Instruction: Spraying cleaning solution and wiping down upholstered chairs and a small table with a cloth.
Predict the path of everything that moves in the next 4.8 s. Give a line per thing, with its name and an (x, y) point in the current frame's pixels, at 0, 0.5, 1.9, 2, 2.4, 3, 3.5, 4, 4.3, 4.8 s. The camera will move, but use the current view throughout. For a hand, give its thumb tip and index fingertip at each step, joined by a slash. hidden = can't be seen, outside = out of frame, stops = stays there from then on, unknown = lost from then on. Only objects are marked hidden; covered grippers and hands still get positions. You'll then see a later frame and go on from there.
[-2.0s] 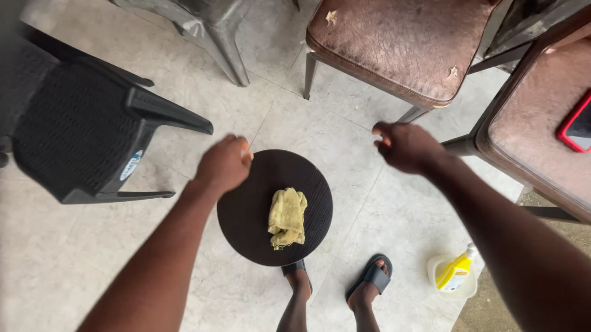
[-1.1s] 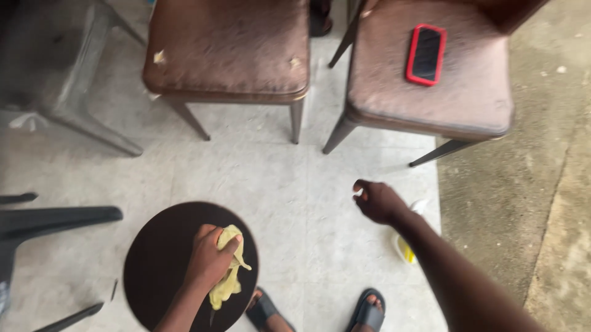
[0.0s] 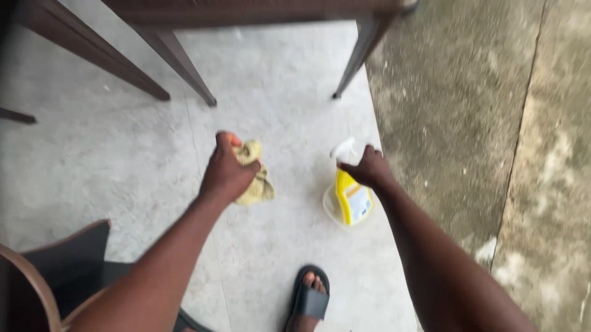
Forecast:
yellow cleaning cloth: (253, 175) (280, 194) hidden hidden hidden hidden hidden hidden hidden hidden
yellow spray bottle: (351, 190) (350, 197) (226, 237) (206, 245) (113, 279) outside hidden hidden outside outside
left hand: (259, 164)/(235, 145) (282, 183)/(265, 163) unknown
right hand: (339, 167)/(371, 147) (333, 176)/(358, 158) unknown

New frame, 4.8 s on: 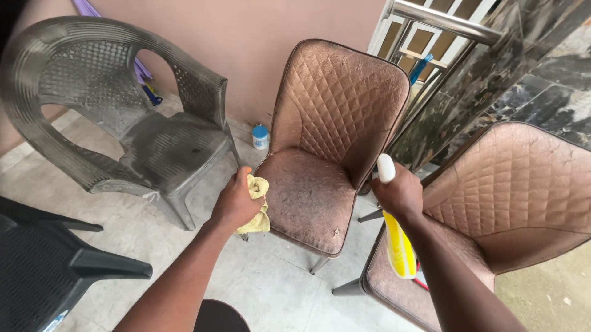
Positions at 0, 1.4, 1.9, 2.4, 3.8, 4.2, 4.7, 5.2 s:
yellow cleaning cloth: (258, 206) (234, 254) (236, 278) outside outside outside outside outside
yellow spray bottle: (396, 229) (366, 322) (347, 321) outside outside outside outside outside
left hand: (262, 198)/(248, 170) (239, 246)/(228, 219) (241, 272)/(231, 241) outside/(191, 317) outside outside outside outside
right hand: (373, 181)/(386, 176) (342, 279)/(351, 267) (325, 278)/(333, 265) (320, 309)/(329, 294) outside outside outside outside

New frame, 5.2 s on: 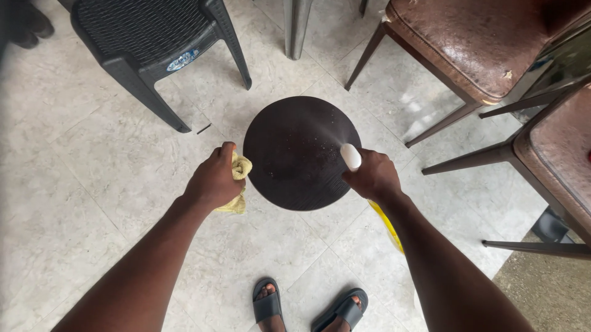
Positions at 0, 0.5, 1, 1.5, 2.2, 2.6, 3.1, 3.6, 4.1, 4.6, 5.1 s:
yellow cleaning cloth: (237, 183) (235, 191) (252, 190) (312, 196) (449, 214) (438, 225) (429, 222) (441, 219) (570, 148) outside outside
yellow spray bottle: (377, 205) (340, 203) (383, 242) (406, 281) (529, 297) (484, 273) (472, 270) (489, 295) (489, 295) hidden hidden
left hand: (241, 179)/(232, 145) (239, 189)/(230, 158) (255, 192)/(249, 158) (315, 197)/(313, 167) (450, 212)/(456, 190) (437, 224)/(447, 206) (427, 223)/(433, 204) (447, 217)/(446, 195) (574, 127)/(581, 105) outside outside
right hand: (345, 178)/(351, 161) (303, 196)/(303, 175) (349, 228)/(354, 203) (356, 270)/(356, 244) (496, 271)/(512, 263) (464, 251)/(479, 249) (444, 259)/(463, 244) (502, 285)/(517, 264) outside (558, 75)/(546, 75) outside

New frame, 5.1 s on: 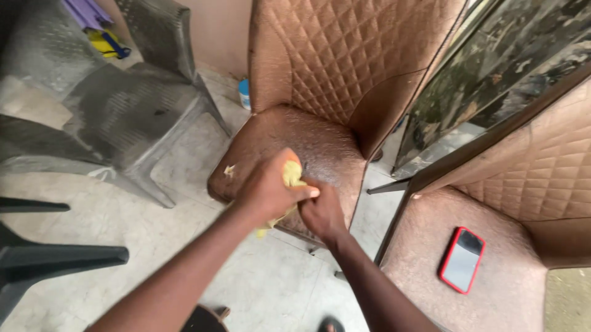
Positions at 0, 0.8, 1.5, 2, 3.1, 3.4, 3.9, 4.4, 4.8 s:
yellow cleaning cloth: (289, 184) (302, 135) (278, 178) (271, 155) (273, 147) (327, 136) (336, 154) stops
left hand: (316, 189)/(294, 167) (272, 163)/(273, 143) (230, 193)/(234, 155) (230, 190)/(235, 157) (228, 188)/(235, 153) (229, 185)/(236, 149) (231, 192)/(237, 153) (236, 192)/(238, 151) (237, 192)/(238, 152)
right hand: (302, 191)/(292, 186) (349, 160)/(345, 147) (248, 184)/(253, 164) (256, 156)/(252, 143) (249, 156)/(239, 141) (310, 136)/(312, 117) (318, 148)/(324, 135) (326, 154)/(334, 133) (313, 161)/(314, 148)

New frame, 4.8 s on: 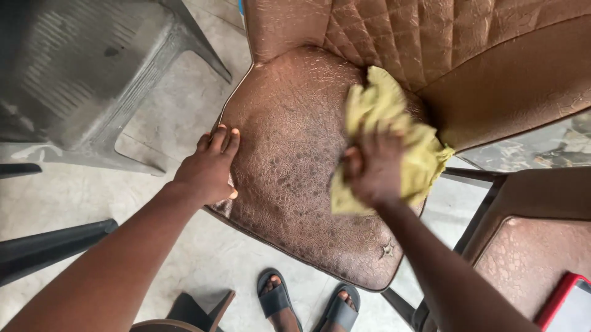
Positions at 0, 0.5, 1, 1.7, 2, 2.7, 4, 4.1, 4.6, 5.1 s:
yellow cleaning cloth: (388, 146) (350, 181) (291, 182) (270, 112) (229, 162) (376, 138) (343, 223) (383, 211) (359, 224) (398, 154)
left hand: (234, 196)/(237, 131) (235, 194)/(237, 128) (233, 198)/(228, 137) (212, 187)/(205, 176) (156, 175)/(198, 175) (257, 172)/(244, 105) (259, 182)/(249, 107) (260, 185)/(248, 108) (255, 182)/(244, 108) (238, 200)/(252, 126)
right hand: (352, 152)/(355, 131) (327, 205)/(319, 169) (282, 208)/(258, 176) (238, 117)/(227, 90) (192, 192)/(181, 166) (349, 142)/(360, 113) (345, 245)/(342, 212) (378, 213)/(384, 185) (317, 236)/(336, 209) (365, 166)/(386, 134)

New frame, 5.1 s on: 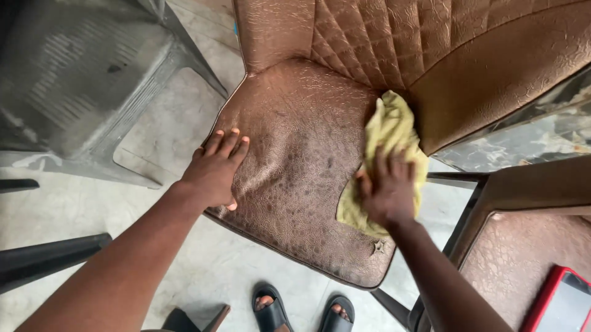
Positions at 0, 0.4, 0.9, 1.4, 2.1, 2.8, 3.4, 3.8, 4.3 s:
yellow cleaning cloth: (386, 164) (379, 173) (378, 158) (342, 151) (393, 144) (299, 95) (370, 133) (387, 179) (328, 160)
left hand: (231, 210)/(245, 139) (231, 213)/(243, 141) (228, 215)/(242, 143) (229, 214)/(239, 142) (229, 216)/(242, 147) (230, 210)/(246, 149) (221, 206)/(245, 150) (226, 224)/(239, 149) (229, 225)/(240, 151)
right hand: (354, 176)/(373, 145) (336, 194)/(345, 159) (365, 142)/(380, 117) (346, 147)/(349, 118) (358, 135)/(372, 116) (290, 93)/(288, 69) (367, 118)/(380, 108) (383, 162)/(397, 159) (305, 174)/(316, 147)

